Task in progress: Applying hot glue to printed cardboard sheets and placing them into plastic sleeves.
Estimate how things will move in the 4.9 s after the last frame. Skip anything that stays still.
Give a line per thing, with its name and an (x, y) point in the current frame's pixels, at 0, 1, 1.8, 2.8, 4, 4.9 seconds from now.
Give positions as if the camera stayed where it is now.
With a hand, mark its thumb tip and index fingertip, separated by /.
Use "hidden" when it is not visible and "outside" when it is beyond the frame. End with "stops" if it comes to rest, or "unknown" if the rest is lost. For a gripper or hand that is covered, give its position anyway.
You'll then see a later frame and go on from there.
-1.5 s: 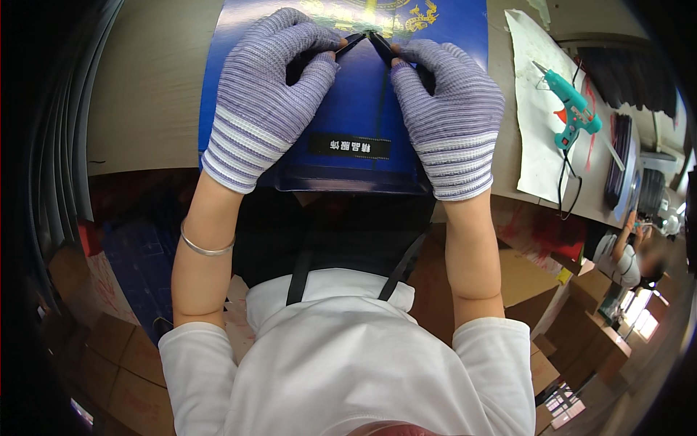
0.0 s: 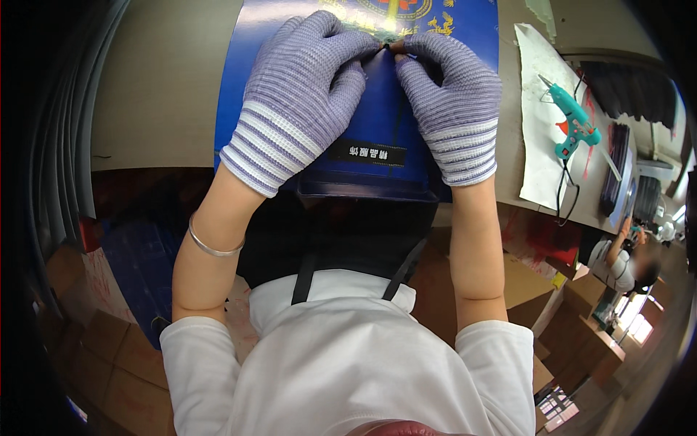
blue printed cardboard shirt with collar: (365, 60) (380, 33) (389, 34) (335, 26) hidden hidden
teal hot glue gun: (574, 118) (574, 118) (564, 108) (561, 121) (549, 147) (549, 147)
stack of purple trouser-print sheets: (617, 171) (617, 171) (617, 171) (617, 171) (617, 171) (589, 158)
left hand: (357, 66)/(362, 44) (351, 61)/(361, 43) (174, 189)/(187, 173) (219, 77)/(216, 88) unknown
right hand: (403, 60)/(405, 45) (417, 66)/(417, 59) (551, 138)/(562, 134) (560, 136)/(573, 128) (579, 202)/(588, 192) (586, 187)/(585, 189)

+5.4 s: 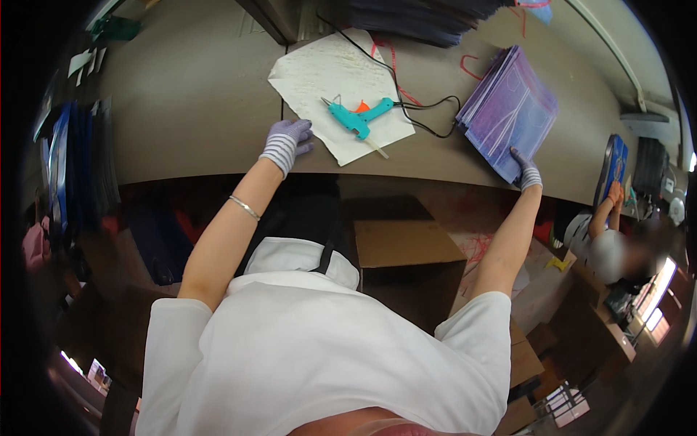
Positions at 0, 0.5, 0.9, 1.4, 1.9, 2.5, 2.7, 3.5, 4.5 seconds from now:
teal hot glue gun: (357, 117) (361, 114) (400, 142) outside outside stops
white cloth mat: (338, 96) (336, 90) (349, 85) outside hidden hidden hidden hidden hidden
stack of purple trouser-print sheets: (510, 114) (519, 104) (519, 104) (519, 104) (508, 110) (496, 130) (450, 184) (340, 112) (339, 106)
left hand: (309, 121)/(302, 122) (321, 112)/(321, 117) (337, 129)/(344, 130) outside (459, 98)/(449, 97) (468, 134)/(462, 124) (416, 205)/(416, 189) (289, 154)/(271, 132) unknown
right hand: (515, 146)/(514, 149) (376, 84)/(396, 74) (416, 75)/(433, 65) unknown

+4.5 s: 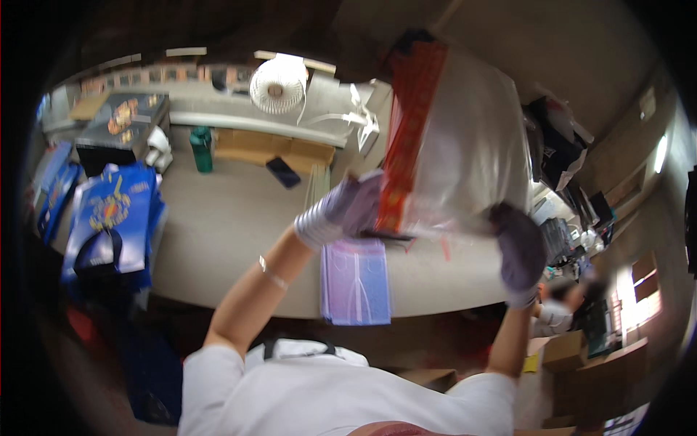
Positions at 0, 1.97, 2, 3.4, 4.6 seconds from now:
blue printed cardboard shirt with collar: (109, 221) (109, 221) (109, 221) (115, 235) (339, 253)
bundle of clear sleeves with red trim: (452, 142) (203, 278) (201, 276) (233, 218) (233, 218)
left hand: (357, 170)/(400, 175) (222, 290)/(222, 287) (224, 289)/(223, 286) (180, 271)/(162, 265) (206, 250)/(195, 242)
right hand: (500, 234)/(495, 219) (224, 276)/(224, 267) (222, 280)/(221, 269) (133, 259)/(120, 248) (389, 311)/(394, 304)

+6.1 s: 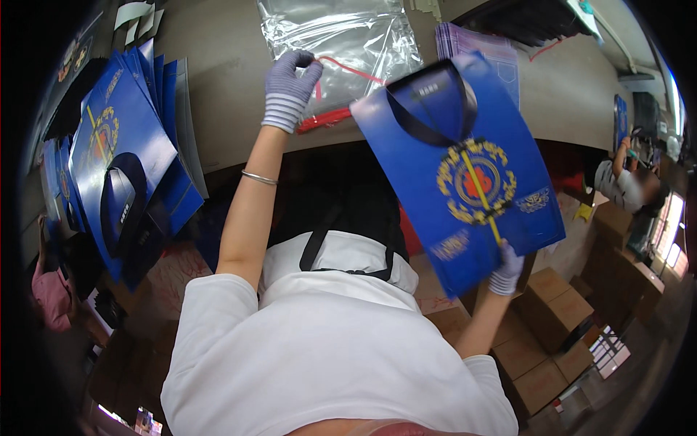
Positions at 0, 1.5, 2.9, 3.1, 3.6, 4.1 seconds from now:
blue printed cardboard shirt with collar: (463, 169) (390, 155) (368, 105) (355, 103) (439, 83) (366, 56)
clear sleeve with red trim: (340, 54) (344, 69) (367, 96) (351, 94) (437, 75) (365, 57)
left hand: (320, 62)/(312, 60) (304, 132)/(302, 129) (324, 188)/(321, 189) (337, 202)/(340, 193) (387, 185)/(393, 176) (357, 119)/(357, 110)
right hand: (503, 238)/(508, 225) (431, 217)/(428, 208) (431, 165)/(431, 162) (425, 169)/(422, 166) (501, 148)/(483, 123) (479, 135)/(468, 153)

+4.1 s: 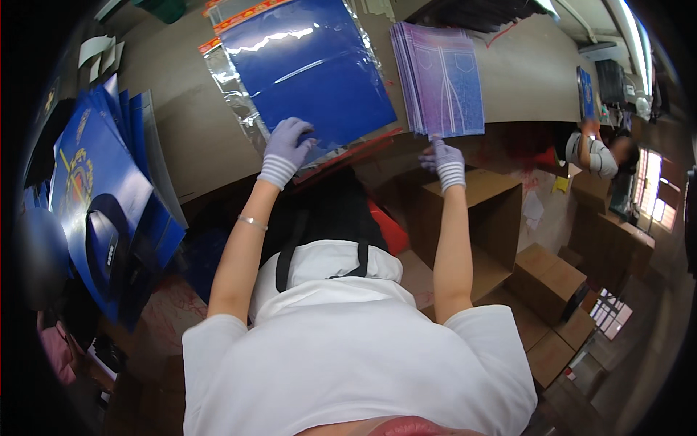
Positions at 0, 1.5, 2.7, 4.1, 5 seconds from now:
blue printed cardboard shirt with collar: (310, 76) (291, 60) (300, 141) (279, 129) (276, 79)
clear sleeve with red trim: (310, 76) (283, 66) (299, 136) (276, 129) (275, 78)
purple trouser-print sheet: (449, 82) (359, 184) (300, 94) (288, 97) (286, 53)
left hand: (310, 139)/(309, 130) (314, 102)/(313, 97) (270, 189)/(286, 191) (231, 159)/(258, 147) (214, 152)/(222, 138)
right hand: (434, 133)/(425, 152) (370, 245)/(366, 234) (292, 193)/(288, 183) (386, 136)/(383, 141) (317, 71)/(326, 68)

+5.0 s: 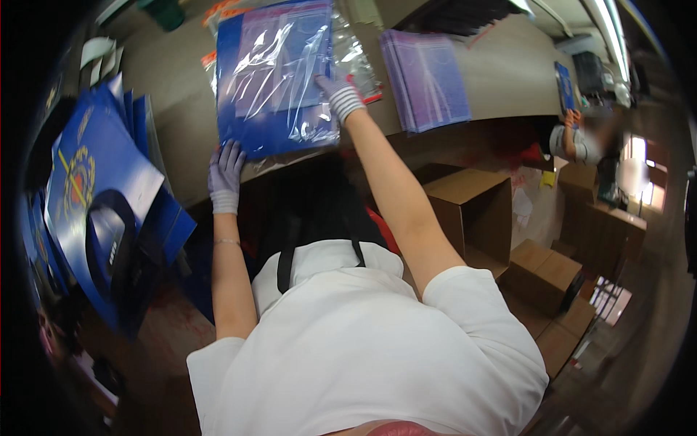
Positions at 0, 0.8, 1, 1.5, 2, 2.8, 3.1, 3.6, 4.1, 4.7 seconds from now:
blue printed cardboard shirt with collar: (278, 82) (488, 80) (481, 86) (472, 77) (460, 71) (490, 105) stops
bundle of clear sleeves with red trim: (354, 54) (293, 43) (292, 49) (297, 51) (274, 37) (268, 53) stops
clear sleeve with red trim: (278, 80) (487, 76) (481, 82) (472, 73) (461, 66) (488, 98) stops
blue printed cardboard shirt with collar: (98, 196) (98, 196) (98, 196) (98, 196) (98, 196) (110, 200) (175, 182) (388, 118) (430, 115) (396, 110)
clear sleeve with red trim: hidden hidden hidden hidden hidden hidden hidden (259, 67) (278, 60) (270, 65)
left hand: (213, 157)/(221, 144) (241, 58)/(229, 43) (245, 56)/(239, 49) (239, 11)/(232, 7) outside (196, 310)/(185, 243) (252, 272)/(246, 263) (296, 202)/(298, 188) (269, 94)/(271, 95) (237, 41)/(232, 41)
right hand: (315, 75)/(322, 74) (483, 117)/(485, 105) (483, 97)/(482, 87) (465, 90)/(458, 85) (447, 90)/(440, 87) (186, 240)/(191, 231) (302, 257)/(282, 245) (477, 197)/(458, 177) (476, 183)/(480, 176) (437, 179)/(442, 173)

